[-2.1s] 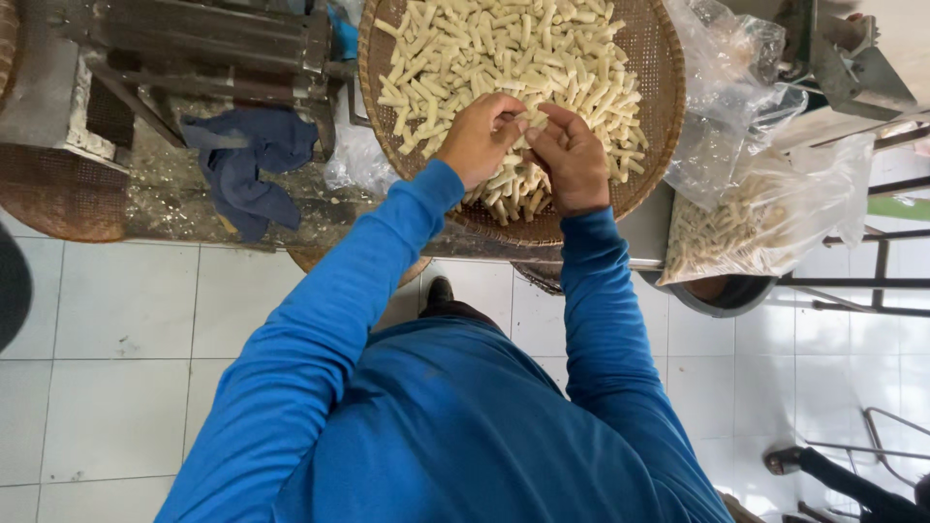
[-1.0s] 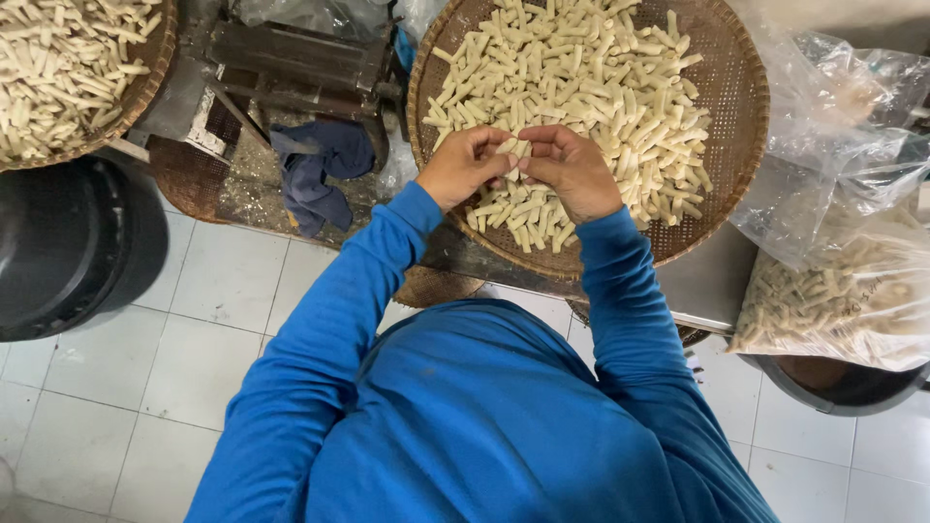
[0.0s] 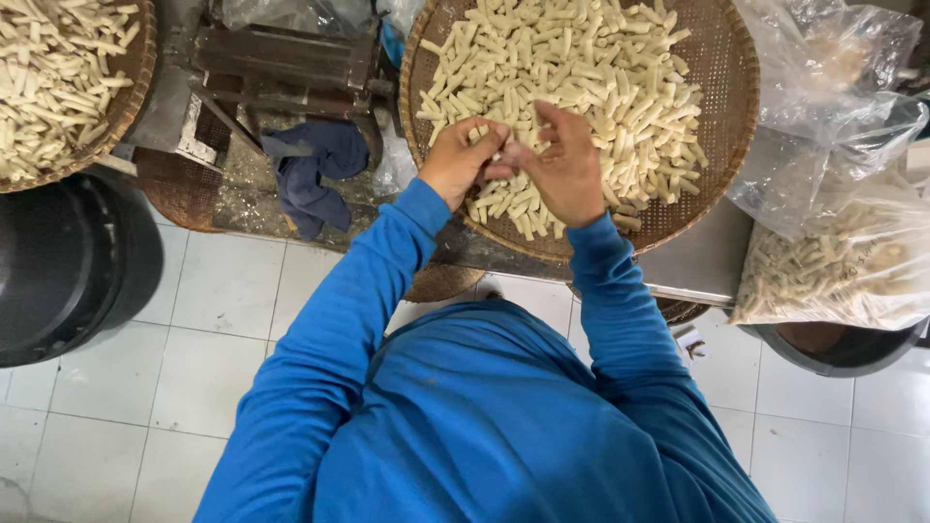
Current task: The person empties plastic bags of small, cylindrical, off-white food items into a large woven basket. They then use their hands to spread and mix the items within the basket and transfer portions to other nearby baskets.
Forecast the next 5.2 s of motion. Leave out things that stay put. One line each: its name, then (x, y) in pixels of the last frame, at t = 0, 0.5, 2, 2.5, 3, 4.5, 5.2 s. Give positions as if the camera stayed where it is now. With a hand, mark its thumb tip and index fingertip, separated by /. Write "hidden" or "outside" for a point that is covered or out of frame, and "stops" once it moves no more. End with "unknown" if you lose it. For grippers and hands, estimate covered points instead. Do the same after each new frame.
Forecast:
large shallow woven bamboo tray: (443, 282) (443, 282) (374, 267) (374, 265) (402, 285) outside outside
woven basket of off-white sticks: (55, 80) (55, 80) (55, 80) hidden hidden outside (135, 69)
left hand: (502, 131)/(508, 136) (511, 134)/(495, 94) (306, 477)/(298, 476) (323, 485)/(310, 486) (332, 471)/(306, 466) outside outside
right hand: (517, 148)/(539, 109) (538, 108)/(555, 85) (381, 245)/(385, 250) (412, 250)/(412, 256) (456, 278)/(450, 285) (100, 155)/(108, 183) (203, 89)/(226, 113)

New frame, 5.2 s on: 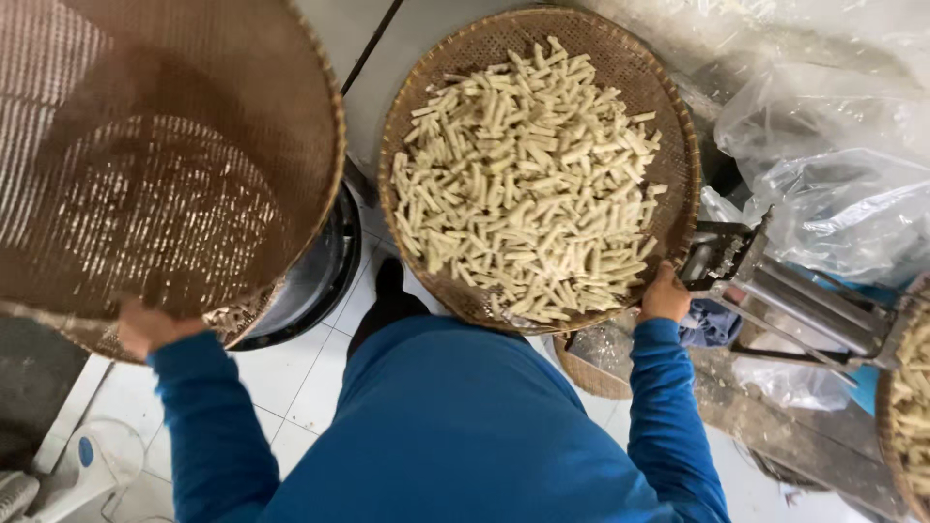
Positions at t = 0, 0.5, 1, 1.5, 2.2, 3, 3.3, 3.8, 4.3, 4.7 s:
large shallow woven bamboo tray: (153, 145) (234, 56) (271, 46) stops
woven basket of off-white sticks: (538, 170) (557, 178) (542, 169) stops
left hand: (120, 299)/(136, 288) (196, 149)/(216, 147) (391, 189)/(392, 176) (450, 148)/(466, 126) (480, 140)/(504, 109) (506, 121)/(511, 110) (510, 121)/(513, 119) (509, 147)/(509, 131) (510, 166)/(509, 158) (516, 150)/(534, 137)
right hand: (668, 259)/(656, 273) (649, 293)/(640, 315) (565, 251)/(600, 237) (480, 173)/(491, 137) (485, 156)/(495, 131) (503, 125)/(516, 112) (500, 127)/(518, 113) (522, 168)/(548, 151) (517, 176)/(555, 155) (519, 152)/(531, 136)

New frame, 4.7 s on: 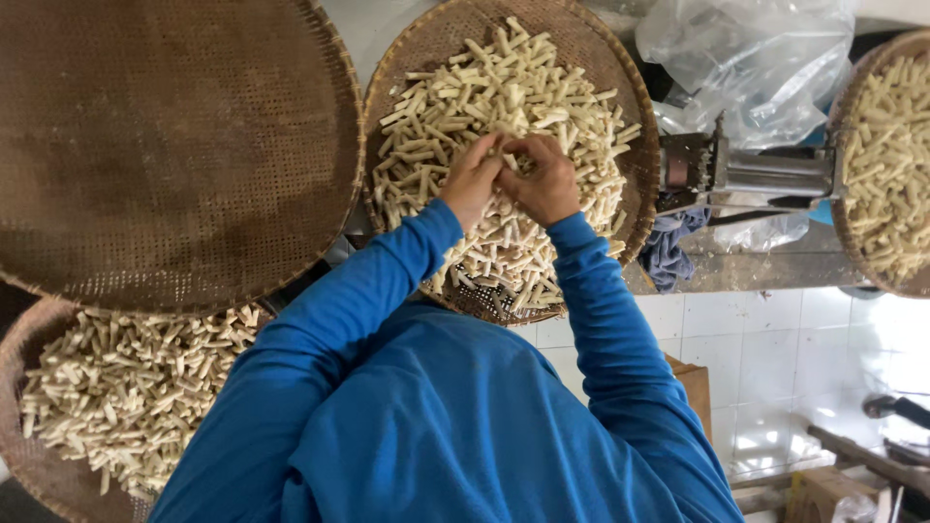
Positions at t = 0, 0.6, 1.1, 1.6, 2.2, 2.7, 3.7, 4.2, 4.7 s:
handful of off-white sticks: (506, 148) (253, 104) (234, 118) stops
left hand: (495, 162)/(503, 139) (230, 126)/(205, 96) (194, 142)/(177, 112) (272, 163)/(257, 140) (239, 192)/(219, 159) (231, 184)/(218, 165) (255, 175)/(252, 165) (225, 186)/(221, 180) (327, 170)/(299, 137)
right hand: (504, 168)/(510, 147) (235, 111)/(223, 58) (203, 109)/(190, 78) (499, 154)/(519, 130) (470, 222)/(496, 167) (489, 188)/(512, 167) (291, 184)/(288, 155) (243, 213)/(246, 181) (467, 157)/(484, 112)

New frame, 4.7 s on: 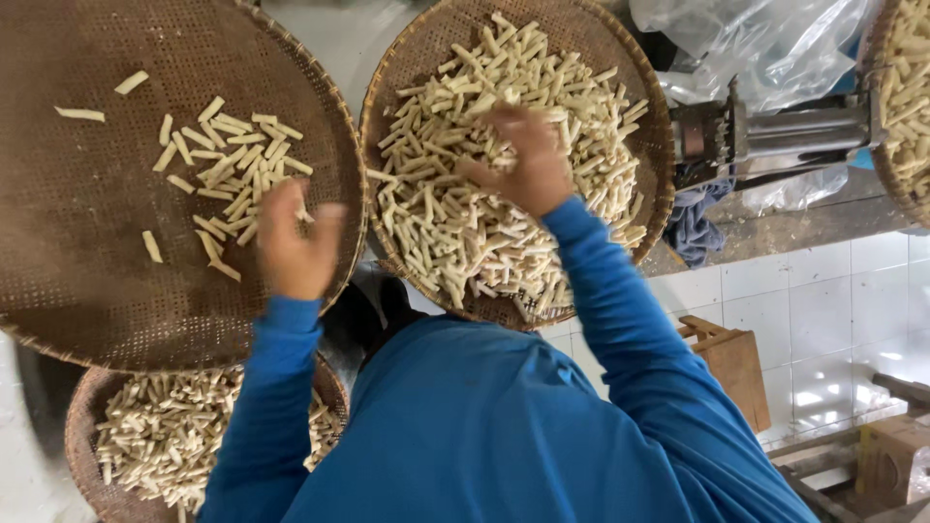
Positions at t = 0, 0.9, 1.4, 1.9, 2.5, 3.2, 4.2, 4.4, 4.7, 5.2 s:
handful of off-white sticks: hidden (514, 95) (427, 121) (193, 150) (168, 164) (216, 165) (216, 165) (216, 165) (216, 165) hidden
handful of off-white sticks: hidden hidden hidden hidden hidden hidden (498, 126) (519, 125) (449, 123) (160, 155)
left hand: (328, 211)/(296, 183) (498, 111)/(494, 86) (393, 142)/(387, 116) (179, 188)/(147, 150) (137, 200)/(97, 167) (333, 226)/(304, 191) (503, 191)/(486, 108) (523, 190)/(504, 99) (473, 188)/(430, 99) (141, 183)/(99, 164)
right hand: (465, 173)/(476, 125) (521, 128)/(528, 109) (420, 151)/(415, 121) (179, 181)/(160, 143) (151, 181)/(102, 155) (487, 83)/(509, 50) (497, 146)/(508, 97) (510, 143)/(522, 97) (437, 147)/(440, 88) (201, 151)/(161, 104)

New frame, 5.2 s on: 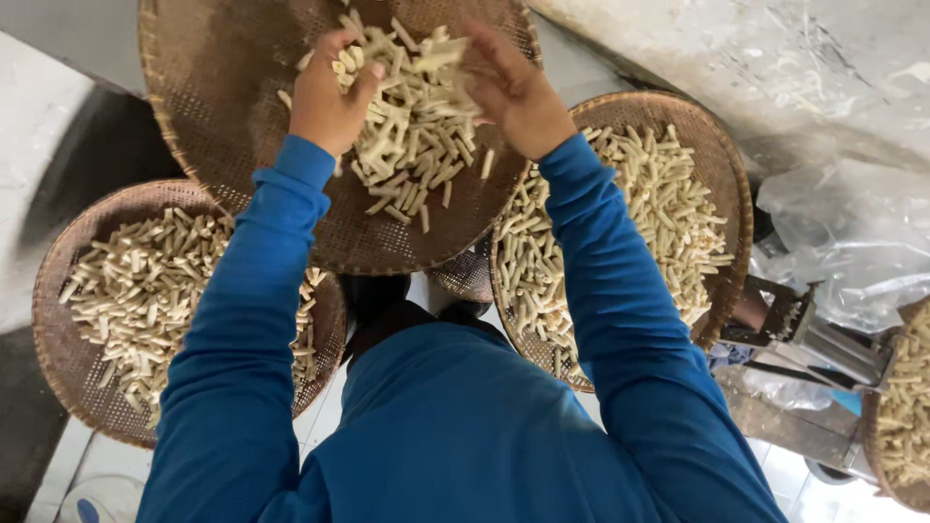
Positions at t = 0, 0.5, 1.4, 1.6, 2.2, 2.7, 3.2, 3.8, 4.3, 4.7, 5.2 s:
handful of off-white sticks: (414, 70) (376, 74) hidden hidden hidden hidden hidden hidden hidden hidden hidden
left hand: (381, 80)/(357, 44) (340, 137)/(328, 137) (334, 88)/(314, 74) (325, 93)/(314, 65) (334, 117)/(323, 104) (368, 175)/(373, 154) (367, 157)/(357, 120) (297, 423)/(272, 416) (182, 368)/(133, 376) (148, 307)/(88, 314) (149, 311)/(96, 295)
right hand: (474, 94)/(472, 41) (413, 131)/(399, 94) (537, 244)/(544, 224) (565, 269)/(587, 240) (540, 232)/(551, 219) (394, 178)/(390, 170) (418, 144)/(418, 126) (411, 364)/(410, 345) (300, 367)/(302, 332) (128, 270)/(142, 219) (96, 312)/(97, 273)

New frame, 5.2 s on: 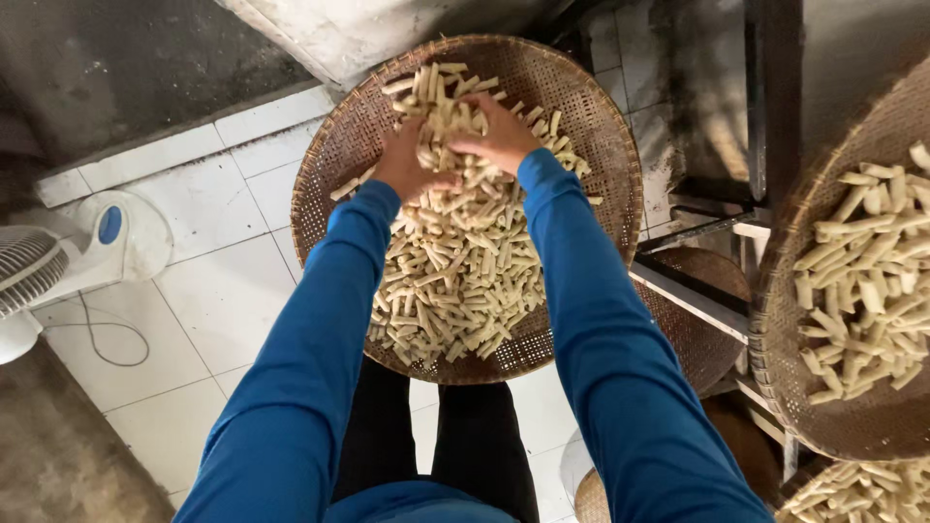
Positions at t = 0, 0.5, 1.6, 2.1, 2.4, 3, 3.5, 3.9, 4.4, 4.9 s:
left hand: (461, 179)/(424, 110) (449, 221)/(437, 188) (453, 196)/(420, 170) (466, 174)/(448, 156) (496, 206)/(488, 170) (448, 199)/(432, 167) (434, 246)/(393, 208) (455, 237)/(410, 203) (480, 230)/(457, 214) (458, 238)/(439, 192)
right hand: (445, 143)/(463, 99) (510, 206)/(498, 194) (527, 175)/(546, 165) (537, 179)/(528, 187) (553, 207)/(512, 202) (566, 264)/(571, 197) (540, 253)/(575, 223) (539, 231)/(578, 217) (531, 226)/(521, 224) (519, 256)/(528, 207)

